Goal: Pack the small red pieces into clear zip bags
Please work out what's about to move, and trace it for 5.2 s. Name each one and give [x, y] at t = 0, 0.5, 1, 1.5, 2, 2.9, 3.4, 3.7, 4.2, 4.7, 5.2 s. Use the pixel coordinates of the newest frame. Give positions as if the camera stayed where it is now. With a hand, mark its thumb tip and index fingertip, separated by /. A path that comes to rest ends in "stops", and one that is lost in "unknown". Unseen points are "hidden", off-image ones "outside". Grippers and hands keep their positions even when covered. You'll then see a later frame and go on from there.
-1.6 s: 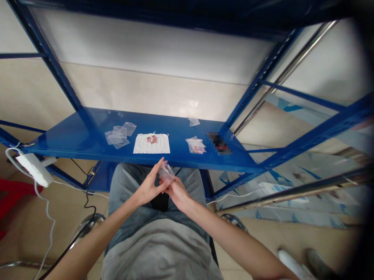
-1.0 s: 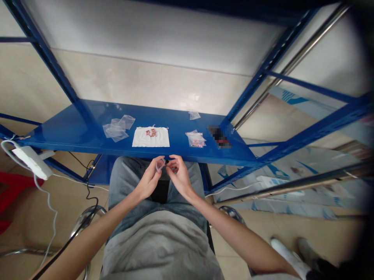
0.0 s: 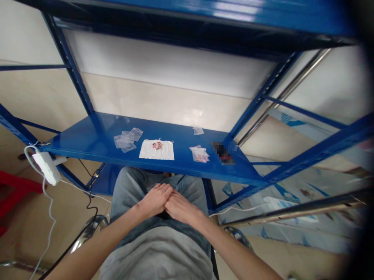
clear zip bag: [158, 176] [153, 175] [150, 172] [147, 171] [148, 169] [147, 169] [149, 170] [148, 171] [146, 172] [147, 173] [147, 175]
left hand: [166, 199]/[172, 195] [162, 175]/[160, 177] [163, 170]/[161, 173] [158, 168]/[158, 171] [159, 168]/[156, 170] [157, 167]/[157, 166] [160, 169]/[159, 168] [157, 165]/[158, 167] [154, 163]/[156, 162] [154, 164]/[155, 164] [156, 167]/[156, 169]
right hand: [163, 203]/[158, 200] [165, 162]/[157, 163] [160, 147]/[161, 148] [160, 147]/[161, 149] [154, 152]/[154, 152] [162, 142]/[162, 143] [151, 162]/[150, 161] [164, 140]/[163, 141] [159, 142]/[160, 144] [162, 139]/[161, 140] [147, 161]/[148, 164]

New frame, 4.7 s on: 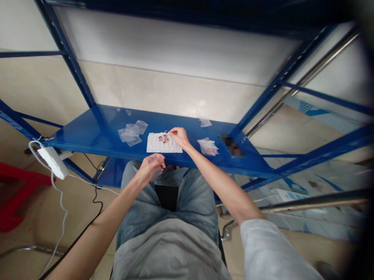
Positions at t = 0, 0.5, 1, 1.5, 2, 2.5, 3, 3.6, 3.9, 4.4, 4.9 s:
clear zip bag: [156, 168] [157, 170] [155, 168] [157, 169] [159, 172] [161, 174] [176, 168] [177, 176] [176, 176] [176, 178] [176, 180]
left hand: [164, 159]/[164, 159] [166, 162]/[166, 164] [156, 154]/[158, 152] [168, 164]/[170, 162] [170, 168]/[171, 165] [171, 169]/[172, 169] [180, 184]/[180, 178] [175, 167]/[175, 175] [175, 167]/[175, 175] [173, 170]/[174, 177] [178, 171]/[176, 178]
right hand: [169, 133]/[168, 134] [156, 156]/[156, 159] [170, 137]/[169, 137] [165, 139]/[167, 140] [160, 157]/[160, 157] [164, 164]/[164, 166] [187, 167]/[185, 166] [185, 171]/[185, 177] [185, 169]/[183, 176] [187, 171]/[185, 179] [183, 173]/[182, 179]

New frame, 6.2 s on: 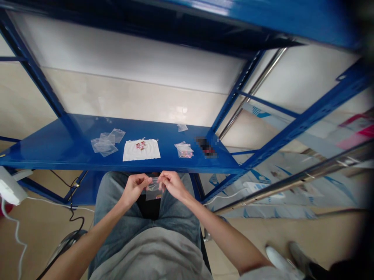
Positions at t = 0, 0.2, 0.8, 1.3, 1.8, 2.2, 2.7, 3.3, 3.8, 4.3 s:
clear zip bag: [154, 188] [156, 183] [181, 147] stops
clear zip bag: [117, 136] [117, 136] [117, 136] [115, 134] [112, 128] [129, 152] [151, 179] hidden hidden hidden
left hand: [153, 178]/[150, 187] [152, 178]/[153, 183] [149, 180]/[151, 185] [159, 189]/[158, 189] [156, 183]/[156, 186] [144, 173]/[144, 180] [154, 180]/[161, 180] [146, 190]/[154, 185] [149, 194]/[158, 186] [150, 200]/[156, 193]
right hand: [158, 176]/[158, 182] [162, 172]/[162, 179] [178, 136]/[177, 131] [122, 135]/[120, 127] [123, 125]/[119, 121] [143, 149]/[138, 144] [160, 177]/[155, 179] [151, 196]/[142, 194] [152, 200]/[144, 197] [150, 204]/[145, 203]

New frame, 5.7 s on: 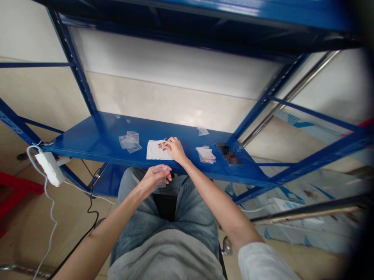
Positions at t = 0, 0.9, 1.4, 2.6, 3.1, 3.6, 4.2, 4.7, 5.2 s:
clear zip bag: [160, 178] [158, 175] stops
left hand: [170, 171]/[171, 170] [167, 168]/[170, 166] [155, 156]/[166, 162] [158, 159]/[164, 161] [160, 161]/[165, 166] [158, 157]/[167, 162] [156, 157]/[162, 162] stops
right hand: [165, 146]/[164, 147] [166, 147]/[163, 148] [162, 145]/[163, 147] [165, 140]/[165, 142] [156, 161]/[157, 162] [164, 143]/[164, 144] [157, 145]/[157, 146] [167, 147]/[164, 147] [165, 148]/[164, 148]

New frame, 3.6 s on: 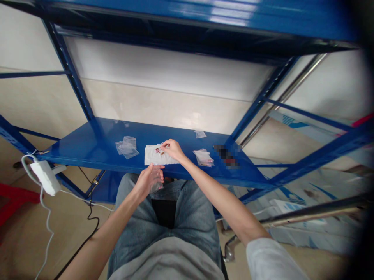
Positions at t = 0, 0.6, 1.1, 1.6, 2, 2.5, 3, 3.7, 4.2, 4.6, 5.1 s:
clear zip bag: [156, 181] [153, 179] [153, 180] [154, 180] [155, 181] [160, 191] [178, 183] [170, 176] stops
left hand: [154, 163]/[164, 167] [152, 163]/[159, 167] [153, 163]/[161, 167] [151, 163]/[160, 167] [158, 168]/[163, 174] [163, 174]/[170, 182] [178, 194]/[179, 194] [176, 185]/[173, 186] [175, 186]/[172, 184] [176, 188]/[174, 191] [175, 185]/[174, 188]
right hand: [161, 147]/[161, 148] [153, 150]/[153, 151] [164, 152]/[161, 151] [162, 153]/[161, 153] [156, 165]/[155, 164] [165, 177]/[163, 181] [186, 175]/[183, 177] [176, 187]/[176, 186] [178, 186]/[178, 185] [179, 183]/[179, 181] [178, 185]/[180, 187]

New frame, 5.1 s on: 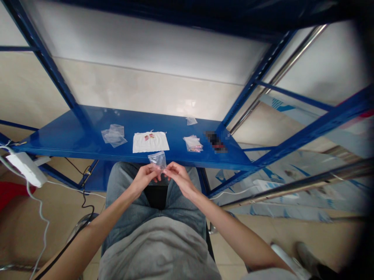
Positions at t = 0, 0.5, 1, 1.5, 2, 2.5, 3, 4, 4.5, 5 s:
clear zip bag: [158, 163] [157, 162] [160, 162] [159, 161] [158, 163] [161, 175] [159, 175] [160, 176] [161, 176] [157, 176]
left hand: [163, 170]/[162, 173] [160, 168]/[159, 171] [161, 169]/[161, 171] [160, 169]/[159, 173] [159, 167]/[160, 168] [159, 166]/[160, 173] [156, 164]/[156, 171] [160, 169]/[160, 174] [160, 169]/[160, 174] [156, 165]/[157, 170]

